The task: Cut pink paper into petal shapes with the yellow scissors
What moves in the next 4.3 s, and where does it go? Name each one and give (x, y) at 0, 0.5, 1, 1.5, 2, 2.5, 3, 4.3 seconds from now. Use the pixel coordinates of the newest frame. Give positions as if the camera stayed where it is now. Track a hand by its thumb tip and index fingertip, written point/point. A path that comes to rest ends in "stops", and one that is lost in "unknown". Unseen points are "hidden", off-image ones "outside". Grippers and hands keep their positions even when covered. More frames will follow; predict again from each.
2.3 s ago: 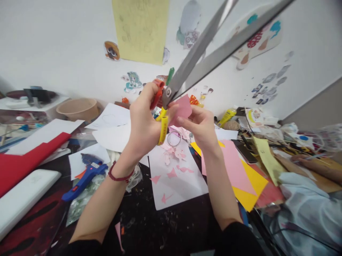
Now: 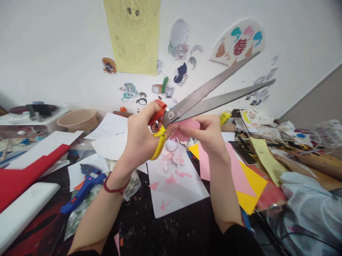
scissors with yellow and red handles: (173, 114) (167, 109) (151, 98) (189, 119) (191, 122) (192, 123) stops
small folded pink paper piece: (186, 128) (183, 125) (207, 112) (227, 111) (226, 114) (225, 113) (226, 114) (230, 115)
left hand: (184, 131)/(163, 125) (179, 127)/(162, 123) (173, 113)/(158, 110) (191, 135)/(178, 130) (202, 139)/(181, 134) (205, 140)/(185, 134) (206, 140)/(190, 133) (208, 141)/(189, 135)
right hand: (178, 128)/(179, 131) (177, 125)/(186, 137) (200, 113)/(208, 132) (220, 110)/(217, 128) (216, 113)/(212, 128) (214, 114)/(209, 127) (213, 115)/(207, 121) (218, 118)/(213, 124)

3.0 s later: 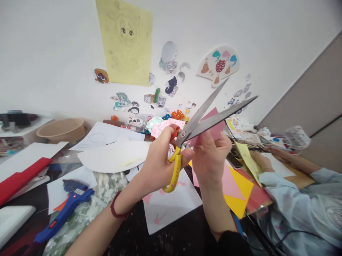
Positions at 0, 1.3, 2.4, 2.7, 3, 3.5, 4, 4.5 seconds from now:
scissors with yellow and red handles: (184, 134) (185, 136) (182, 134) (168, 128) (161, 119) (177, 133) stops
small folded pink paper piece: (211, 127) (215, 128) (224, 130) (220, 127) (215, 127) (213, 131) stops
left hand: (196, 149)/(182, 143) (198, 150)/(181, 144) (186, 147)/(163, 152) (174, 138)/(161, 148) (162, 134)/(154, 128) (175, 149)/(167, 143) (178, 150)/(168, 144) (179, 150)/(168, 145)
right hand: (201, 128)/(196, 132) (205, 130)/(201, 135) (213, 129)/(219, 150) (212, 126)/(217, 146) (208, 127)/(213, 146) (204, 130)/(206, 144) stops

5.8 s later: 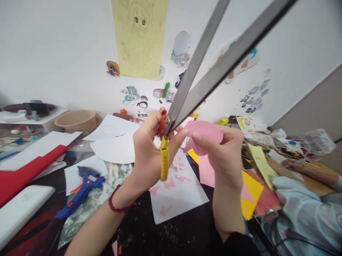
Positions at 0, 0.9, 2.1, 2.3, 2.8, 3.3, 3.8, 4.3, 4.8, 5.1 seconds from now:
scissors with yellow and red handles: (170, 119) (186, 121) (199, 133) (199, 133) (199, 133) (198, 134) (197, 139) (196, 145) stops
small folded pink paper piece: (204, 134) (230, 123) (246, 130) (246, 131) (246, 131) (250, 132) (259, 137) (261, 144) stops
left hand: (190, 132)/(173, 135) (200, 136)/(184, 128) (201, 145)/(181, 145) (199, 146)/(182, 145) (204, 146)/(183, 145) (199, 147)/(181, 144) (199, 153)/(178, 145) (194, 159)/(178, 149) (194, 162)/(177, 151) (195, 161)/(177, 152)
right hand: (191, 134)/(192, 143) (213, 120)/(212, 125) (227, 126)/(229, 127) (227, 127)/(229, 128) (225, 127)/(229, 124) (226, 129)/(233, 124) (226, 140)/(238, 133) (229, 149)/(238, 139) (232, 153)/(238, 142) (231, 150)/(239, 141)

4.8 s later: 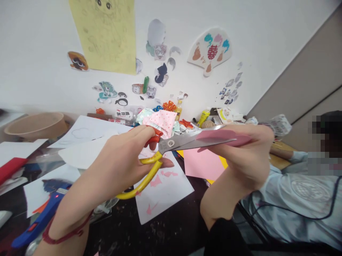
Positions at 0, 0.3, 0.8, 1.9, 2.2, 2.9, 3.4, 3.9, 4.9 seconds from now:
scissors with yellow and red handles: (172, 143) (172, 142) (170, 139) (143, 117) (141, 116) (142, 114) (162, 132) (163, 136) (167, 140)
small folded pink paper piece: (223, 137) (223, 135) (222, 131) (182, 138) (180, 140) (191, 132) (213, 127) (214, 129) (217, 135)
left hand: (169, 159)/(150, 149) (170, 157)/(150, 150) (165, 157)/(155, 141) (171, 142)/(155, 139) (170, 140)/(154, 140) (157, 133)/(145, 133) (161, 152)/(152, 137) (169, 154)/(147, 142) (166, 159)/(148, 148)
right hand: (200, 145)/(203, 134) (200, 142)/(204, 132) (200, 138)/(206, 135) (169, 150)/(169, 148) (167, 153)/(169, 151) (174, 138)/(179, 144) (193, 132)/(196, 118) (195, 133)/(200, 125) (194, 142)/(201, 129)

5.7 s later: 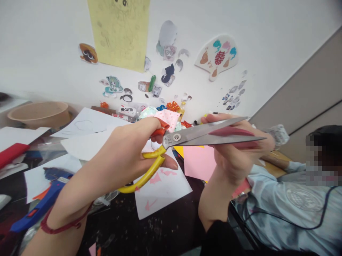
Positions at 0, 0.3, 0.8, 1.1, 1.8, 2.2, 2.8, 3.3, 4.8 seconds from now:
scissors with yellow and red handles: (177, 137) (174, 135) (153, 109) (158, 113) (150, 109) (136, 111) (153, 134) (150, 138) (144, 161)
small folded pink paper piece: (231, 132) (228, 131) (219, 126) (193, 134) (191, 145) (220, 141) (203, 141) (190, 135) (164, 156)
left hand: (176, 155)/(156, 142) (166, 156)/(153, 139) (163, 124)/(155, 125) (179, 137)/(166, 132) (179, 147)/(164, 140) (144, 139)/(131, 120) (152, 153)/(135, 132) (150, 152)/(136, 141) (145, 169)/(136, 163)
right hand: (209, 140)/(217, 129) (204, 139)/(212, 132) (198, 126)/(202, 130) (176, 139)/(179, 144) (175, 154)/(177, 159) (193, 139)/(199, 141) (181, 141)/(185, 142) (177, 143)/(179, 140) (158, 160)/(156, 157)

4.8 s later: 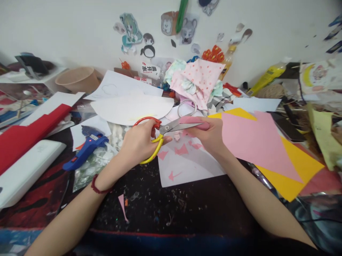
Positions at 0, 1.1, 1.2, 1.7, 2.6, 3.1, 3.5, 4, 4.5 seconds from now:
scissors with yellow and red handles: (167, 128) (167, 134) stops
small folded pink paper piece: (194, 122) (193, 128) stops
left hand: (167, 137)/(157, 129) (168, 144)/(157, 133) (169, 145)/(157, 133) (170, 147)/(158, 135) (171, 144)/(156, 138) stops
right hand: (185, 128)/(183, 123) (183, 136)/(182, 133) (183, 136)/(182, 133) (184, 136)/(181, 131) (185, 136)/(182, 130) stops

